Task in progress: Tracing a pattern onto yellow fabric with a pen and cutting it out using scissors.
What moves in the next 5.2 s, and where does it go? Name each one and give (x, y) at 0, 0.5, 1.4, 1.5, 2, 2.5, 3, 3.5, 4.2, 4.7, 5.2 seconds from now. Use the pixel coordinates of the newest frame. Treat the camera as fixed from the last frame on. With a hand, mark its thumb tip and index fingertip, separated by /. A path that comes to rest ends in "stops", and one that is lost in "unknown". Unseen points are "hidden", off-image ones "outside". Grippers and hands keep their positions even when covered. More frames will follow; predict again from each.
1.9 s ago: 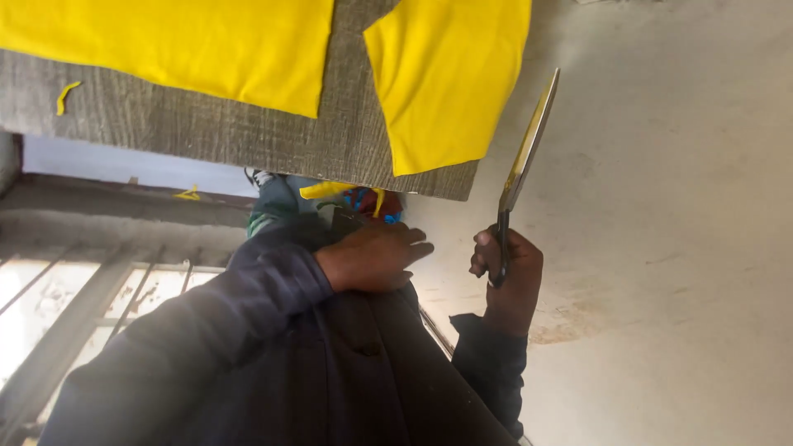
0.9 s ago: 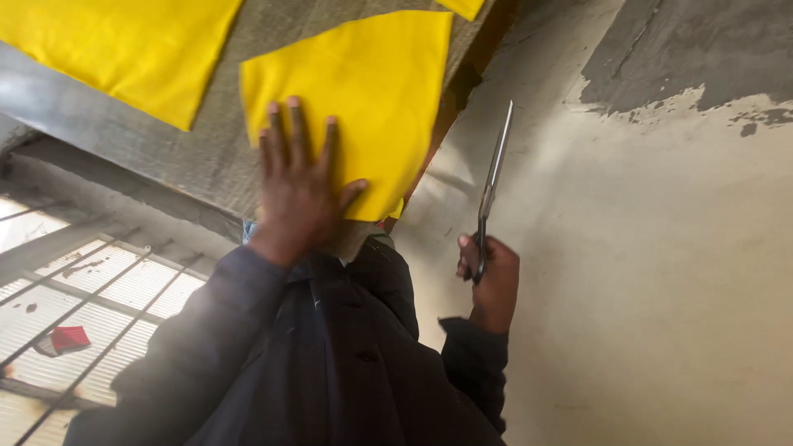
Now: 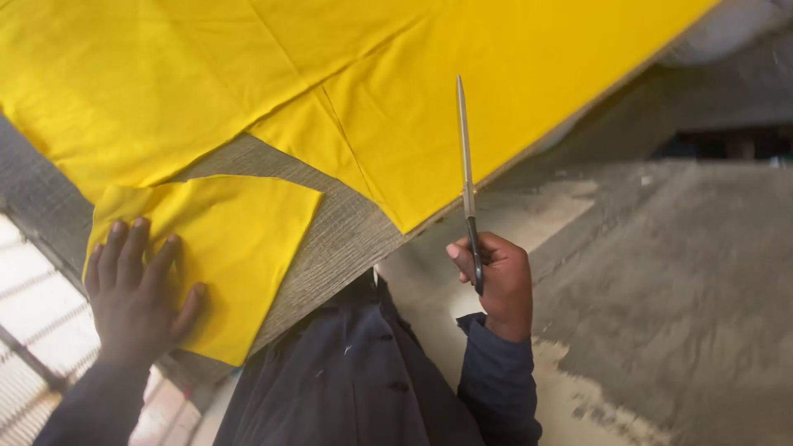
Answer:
large black-handled scissors: (470, 201) (477, 111) (449, 174) (431, 181) (408, 203) (429, 195) (402, 245) (402, 236) (434, 224) (495, 251) (461, 267)
yellow sleeve-shaped fabric piece: (208, 258) (224, 244) (227, 263) stops
large marked yellow fabric: (359, 81) (359, 81) (466, 8) (449, 15) (426, 55) (475, 70) (493, 64) (490, 78) (454, 75) (435, 69) (414, 52)
left hand: (202, 284)/(174, 240) (238, 266)/(182, 216) (411, 220)/(410, 223) (403, 219)/(402, 220) (395, 218)/(397, 205) (411, 198)/(404, 189) (393, 171)/(382, 171) (387, 166)/(378, 171) (398, 226)/(397, 224) (396, 227)/(394, 228) (387, 235)/(387, 235)
right hand: (449, 245)/(453, 254) (487, 161)/(489, 170) (464, 214)/(471, 221) (443, 223)/(449, 232) (411, 248)/(422, 258) (427, 242)/(435, 251) (430, 292)/(439, 283) (429, 285)/(442, 278) (454, 273)/(463, 270) (519, 288)/(538, 283) (480, 304)/(487, 301)

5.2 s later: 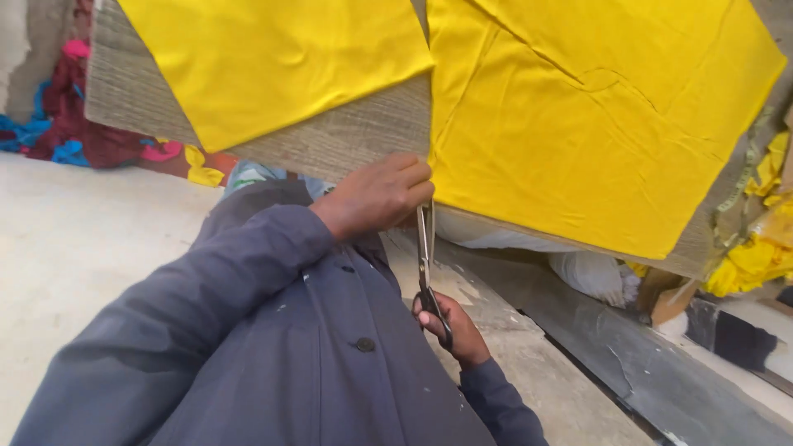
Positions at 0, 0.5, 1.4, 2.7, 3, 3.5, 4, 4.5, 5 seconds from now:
large black-handled scissors: (425, 273) (427, 265) (419, 238) (440, 208) (445, 207) (433, 220) (422, 247) (443, 206) (431, 196)
large marked yellow fabric: (589, 105) (579, 108) (575, 137) (575, 118) (575, 111) (569, 115) (569, 115) (595, 135) (586, 118)
thin yellow fabric strip: hidden hidden hidden (430, 171) (428, 171) (399, 205) hidden hidden hidden
left hand: (419, 194)/(421, 194) (422, 194)/(424, 191) (429, 207)/(422, 202) (426, 202)/(413, 204) (417, 200)/(410, 204) (393, 207)/(393, 203) (234, 225)/(200, 221) (456, 125)/(455, 125) (452, 121)/(444, 121)
right hand: (418, 313)/(415, 315) (420, 304)/(408, 302) (396, 265)/(389, 275) (425, 246)/(427, 256) (431, 247)/(440, 259) (421, 258)/(431, 272) (402, 289)/(401, 297) (433, 249)/(421, 249) (415, 232)/(401, 234)

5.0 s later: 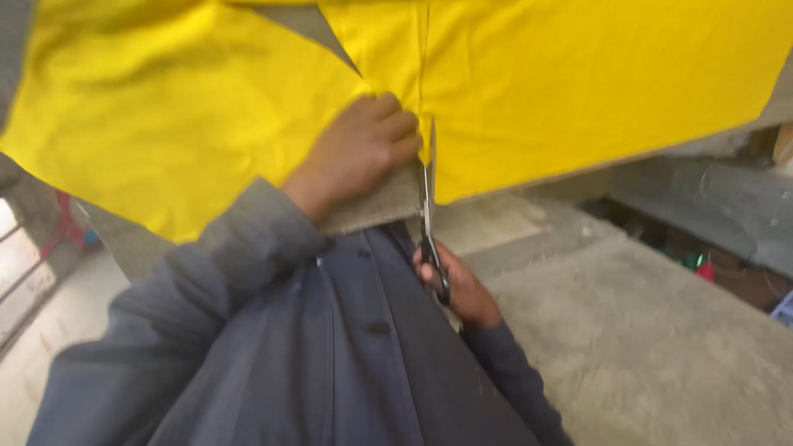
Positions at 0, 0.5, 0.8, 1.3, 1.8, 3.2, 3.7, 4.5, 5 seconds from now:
large black-handled scissors: (428, 217) (412, 220) (406, 213) (406, 212) (413, 198) (409, 141) (407, 132) (406, 139) (402, 137)
large marked yellow fabric: (570, 74) (555, 69) (554, 56) (556, 57) (565, 58) (562, 55) (571, 41) (590, 32) (596, 30)
left hand: (415, 147)/(408, 148) (411, 143)/(397, 157) (405, 140)/(400, 152) (406, 143)/(400, 150) (402, 140)/(395, 151) (389, 147)/(393, 149) (389, 150)/(395, 146) (384, 155)/(386, 145) (387, 157)/(395, 145)
right hand: (421, 265)/(412, 261) (410, 268)/(392, 263) (394, 255)/(384, 259) (382, 253)/(390, 272) (396, 245)/(393, 252) (389, 187)/(390, 209) (389, 178)/(386, 204) (393, 182)/(389, 204) (386, 175)/(387, 202)

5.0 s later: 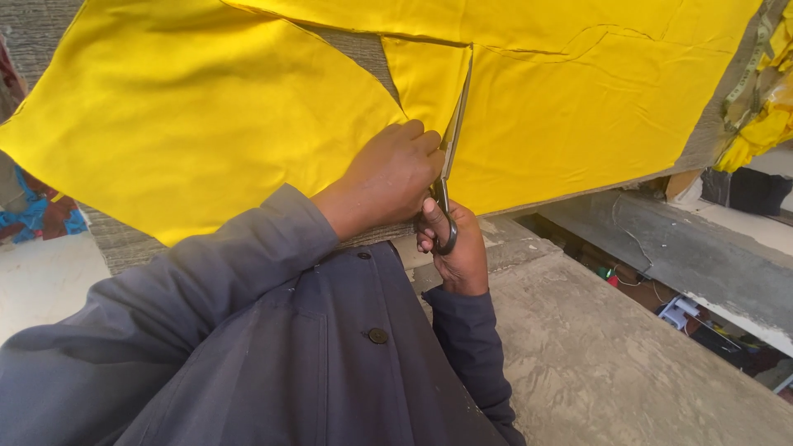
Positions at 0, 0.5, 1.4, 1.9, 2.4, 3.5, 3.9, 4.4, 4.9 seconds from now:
large black-handled scissors: (446, 164) (447, 172) (549, 238) (603, 211) (728, 228) (733, 160) (731, 149) (758, 158) (761, 136)
large marked yellow fabric: (582, 84) (574, 86) (470, 114) (470, 114) (470, 114) (516, 39) (517, 45) (521, 26) (521, 26)
right hand: (428, 196)/(423, 220) (433, 204)/(420, 224) (526, 267)/(501, 266) (582, 235)/(560, 236) (713, 236)/(696, 230) (717, 173)/(702, 174) (717, 165)/(701, 164) (739, 175)/(725, 176) (734, 165)/(726, 162)

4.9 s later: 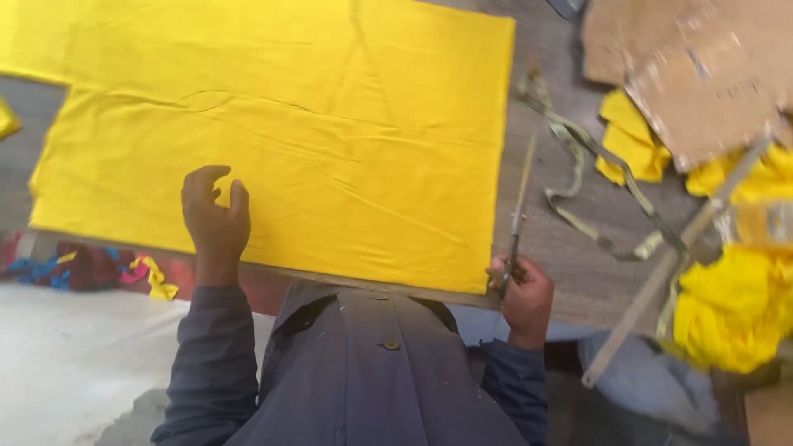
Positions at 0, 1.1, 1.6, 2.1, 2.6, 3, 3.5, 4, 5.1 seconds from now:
large black-handled scissors: (518, 217) (372, 164) (337, 156) (362, 148) (519, 187) (500, 200) (538, 188) (511, 159) (474, 144)
large marked yellow fabric: (291, 130) (291, 130) (291, 130) (291, 130) (291, 130) (304, 157) (309, 160) (346, 176) (379, 161)
left hand: (235, 185)/(228, 171) (58, 17)/(7, 2) unknown
right hand: (492, 259)/(494, 260) (353, 198)/(380, 166) (329, 192)/(368, 156) (347, 194)/(383, 163) (493, 225)/(505, 226) (499, 243)/(504, 233) (557, 215)/(566, 219) (525, 183)/(540, 180) (497, 176)/(511, 170)

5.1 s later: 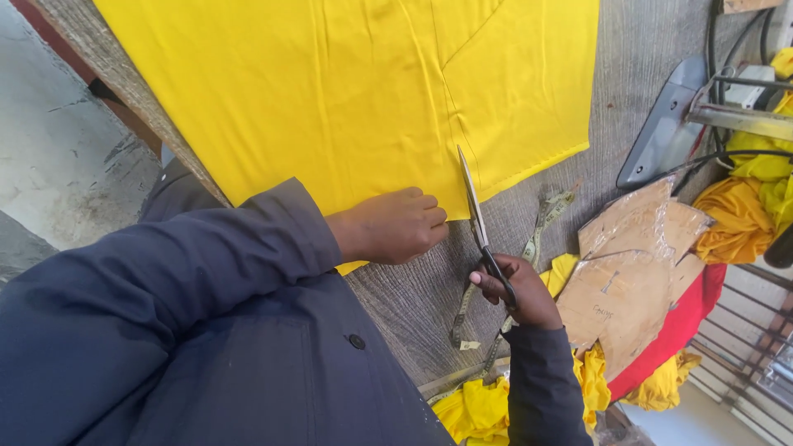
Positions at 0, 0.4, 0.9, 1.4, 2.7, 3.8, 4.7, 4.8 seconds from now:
large black-handled scissors: (480, 229) (480, 220) (472, 202) (463, 171) (453, 121) (425, 7) outside outside
large marked yellow fabric: (372, 93) (367, 89) (376, 96) (370, 94) (376, 27) (374, 11) outside outside
left hand: (427, 239)/(436, 231) (425, 238)/(436, 233) (423, 237)/(434, 233) (425, 236)/(432, 233) (426, 235)/(421, 236) (430, 229)/(429, 227) stops
right hand: (467, 277)/(480, 284) (474, 272)/(476, 268) (458, 249)/(471, 262) (449, 215)/(457, 232) (457, 175)/(444, 189) (423, 65)/(431, 101) outside/(415, 45) outside/(420, 52)

